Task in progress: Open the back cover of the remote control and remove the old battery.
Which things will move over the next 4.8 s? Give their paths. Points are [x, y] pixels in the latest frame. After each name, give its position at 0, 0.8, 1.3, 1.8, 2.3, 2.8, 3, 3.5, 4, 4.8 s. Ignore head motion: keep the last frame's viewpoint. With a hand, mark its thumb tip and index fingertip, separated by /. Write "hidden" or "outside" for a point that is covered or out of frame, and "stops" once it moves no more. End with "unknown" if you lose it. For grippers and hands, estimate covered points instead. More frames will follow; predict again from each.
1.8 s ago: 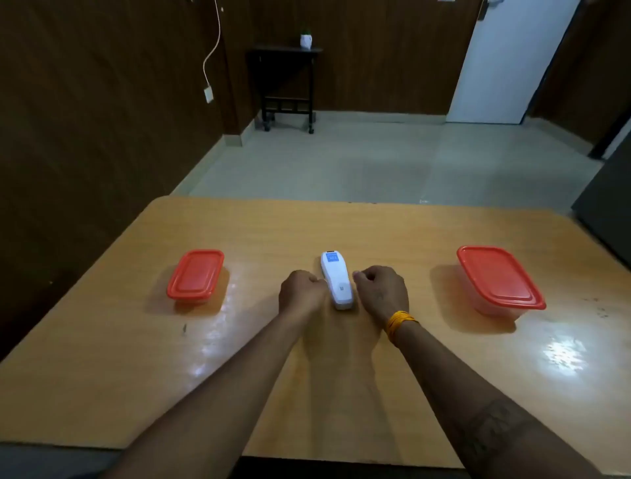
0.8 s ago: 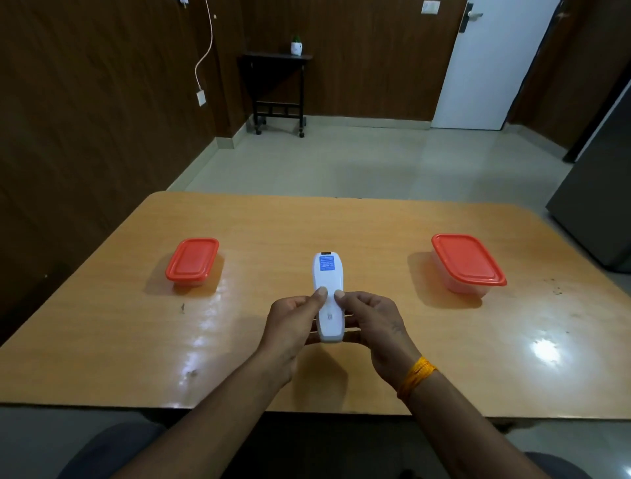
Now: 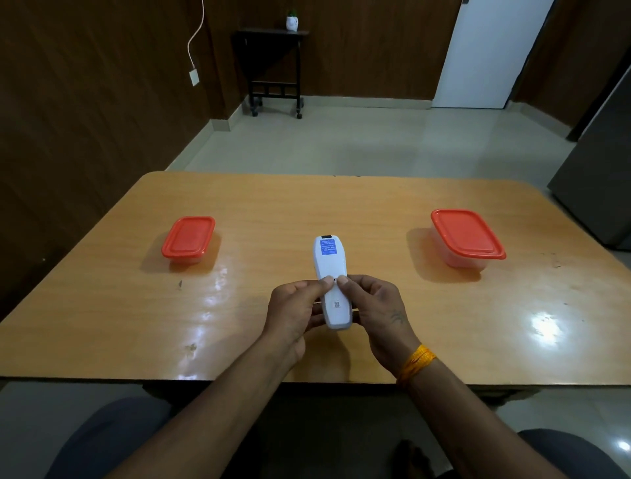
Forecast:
white remote control: [332, 279] [324, 270] [318, 293] stops
white battery cover: [337, 308] [339, 292] [365, 289] [365, 295] stops
red battery: hidden hidden [324, 305] [319, 307] [320, 307] [320, 309] [316, 305] [307, 295] stops
left hand: [330, 278]/[332, 282] [324, 271]/[323, 276] [317, 282]/[310, 291] [312, 287]/[309, 286] [314, 300]/[316, 295] [309, 296]/[319, 293] [322, 302]/[320, 295] [309, 301]/[314, 284] [307, 302]/[315, 301] [303, 303]/[317, 294]
right hand: [341, 277]/[334, 280] [324, 293]/[340, 281] [353, 293]/[374, 286] [352, 291]/[374, 283] [327, 296]/[331, 295] [327, 300]/[327, 301] [329, 299]/[327, 300] [324, 306]/[324, 303] [322, 305]/[323, 297] [315, 316]/[312, 307]

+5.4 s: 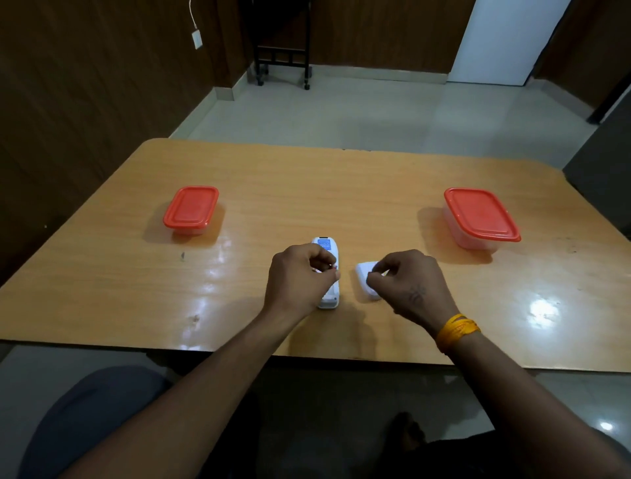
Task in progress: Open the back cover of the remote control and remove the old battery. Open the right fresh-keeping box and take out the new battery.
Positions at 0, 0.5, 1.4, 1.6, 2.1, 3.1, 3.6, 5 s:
large clear plastic box: [474, 239] [474, 239] [474, 239] [474, 239] [476, 241] [424, 245] [413, 239] [424, 216]
large red lid: [481, 214] [481, 214] [481, 214] [481, 214] [482, 212] [448, 204] [438, 213] [501, 265]
left hand: [335, 273]/[333, 265] [423, 287]/[423, 285] [457, 267]/[443, 248] [477, 254]/[454, 230] [486, 238]/[460, 212] [456, 250]/[405, 201] [438, 250]/[396, 203] [415, 254]/[391, 218]
right hand: [372, 275]/[373, 276] [435, 288]/[445, 299] [480, 261]/[482, 265] [514, 246]/[520, 239] [514, 249]/[509, 231] [464, 215]/[461, 218] [453, 234]/[451, 222] [514, 246]/[525, 250]

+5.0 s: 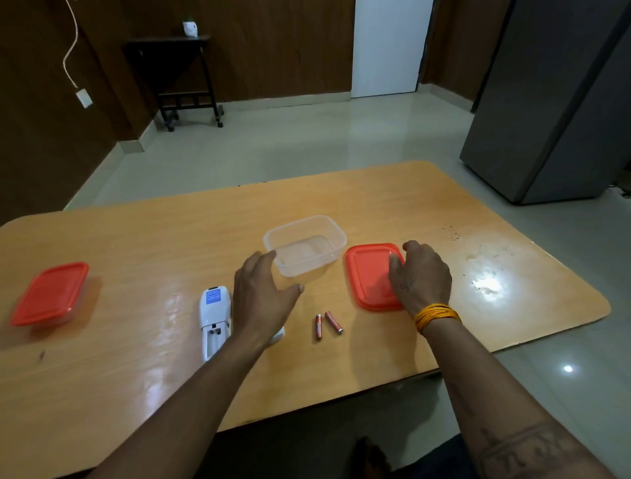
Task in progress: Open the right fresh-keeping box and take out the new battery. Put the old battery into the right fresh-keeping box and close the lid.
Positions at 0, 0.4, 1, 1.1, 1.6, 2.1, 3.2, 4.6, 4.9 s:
red battery: [318, 327] [318, 320] [310, 282] [305, 259] hidden hidden hidden hidden hidden
red battery: [334, 322] [328, 318] [326, 261] [319, 239] hidden hidden hidden hidden hidden
large clear plastic box: [306, 245] [306, 245] [306, 245] [306, 245] [306, 245] [306, 245] [306, 245] [306, 245] [298, 258]
large red lid: [377, 276] [358, 275] [358, 275] [358, 275] [358, 275] [358, 275] [395, 247] [301, 237] [301, 238]
left hand: [301, 284]/[273, 253] [328, 316]/[316, 323] [311, 286]/[299, 293] [304, 264]/[294, 271] [292, 248]/[289, 246] [324, 252]/[322, 258] [341, 247]/[349, 261] [275, 227]/[280, 223] [278, 228]/[273, 236]
right hand: [393, 251]/[406, 251] [328, 317]/[338, 315] [324, 266]/[341, 279] [319, 242]/[332, 255] [320, 237]/[321, 232] [367, 241]/[375, 247] [401, 252]/[410, 254] [337, 235]/[344, 241] [334, 232]/[341, 243]

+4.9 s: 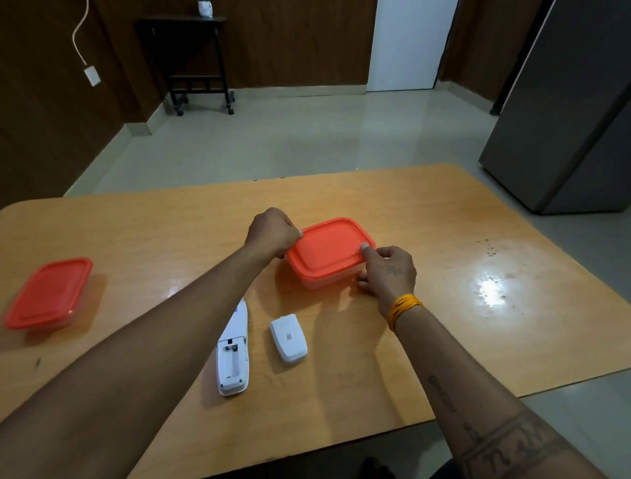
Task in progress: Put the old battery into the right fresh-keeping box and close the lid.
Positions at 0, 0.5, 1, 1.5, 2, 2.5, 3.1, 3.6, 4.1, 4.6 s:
large clear plastic box: [332, 275] [351, 292] hidden hidden hidden [418, 279] [465, 205] [464, 183] [457, 181] [457, 181]
large red lid: [330, 248] [350, 250] [346, 256] [365, 277] [381, 273] [408, 239] [459, 183] [459, 164] stops
left hand: [300, 232]/[295, 240] [321, 237]/[325, 256] [321, 222]/[320, 257] [355, 208]/[353, 255] [361, 242]/[352, 268] [377, 243]/[376, 258] [453, 202]/[443, 196] [456, 173]/[448, 173] [458, 174]/[451, 182] [417, 193]/[422, 198]
right hand: [364, 241]/[370, 254] [380, 229]/[379, 226] [374, 231]/[367, 241] [401, 224]/[390, 266] [422, 224]/[407, 255] [445, 255]/[440, 262] [490, 191]/[486, 195] [487, 164]/[483, 169] [495, 179]/[491, 182] [468, 195]/[445, 204]

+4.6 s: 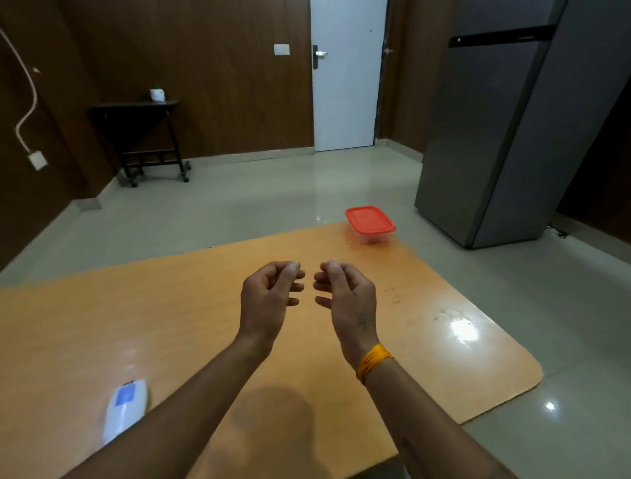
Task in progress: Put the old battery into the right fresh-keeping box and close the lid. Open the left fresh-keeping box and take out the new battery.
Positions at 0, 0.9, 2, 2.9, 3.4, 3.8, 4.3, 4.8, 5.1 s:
small red lid: outside outside outside outside outside [11, 439] outside stops
left hand: [291, 264]/[300, 267] outside outside outside outside outside outside outside outside
right hand: [333, 262]/[319, 271] outside outside outside outside [40, 393]/[51, 403] outside outside outside

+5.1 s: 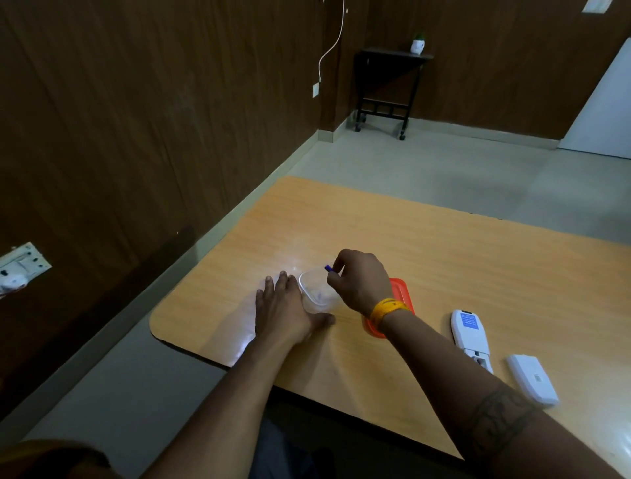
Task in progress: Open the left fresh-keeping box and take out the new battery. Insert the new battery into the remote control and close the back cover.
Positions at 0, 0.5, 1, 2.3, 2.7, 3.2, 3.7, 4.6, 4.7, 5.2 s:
blue battery: [329, 269] [434, 324] [499, 369] hidden [476, 367] stops
blue battery: [351, 279] [351, 279] [351, 279] [351, 279] [351, 279] hidden hidden [432, 324] [467, 339] [490, 371]
left hand: [333, 313]/[288, 270] [411, 344]/[384, 290] [491, 400]/[460, 345] [412, 381]/[382, 361] [387, 380]/[358, 335] [374, 377]/[352, 333] [376, 378]/[352, 335] [424, 400]/[403, 370] [439, 406]/[414, 373] [495, 397]/[479, 339]
right hand: [332, 275]/[336, 274] [432, 328]/[435, 326] [491, 366]/[505, 354] [466, 336]/[465, 323] [378, 284]/[379, 271] [355, 271]/[353, 273] [354, 272]/[350, 274] [433, 331]/[424, 318] [472, 348]/[462, 334] [496, 375]/[503, 377]

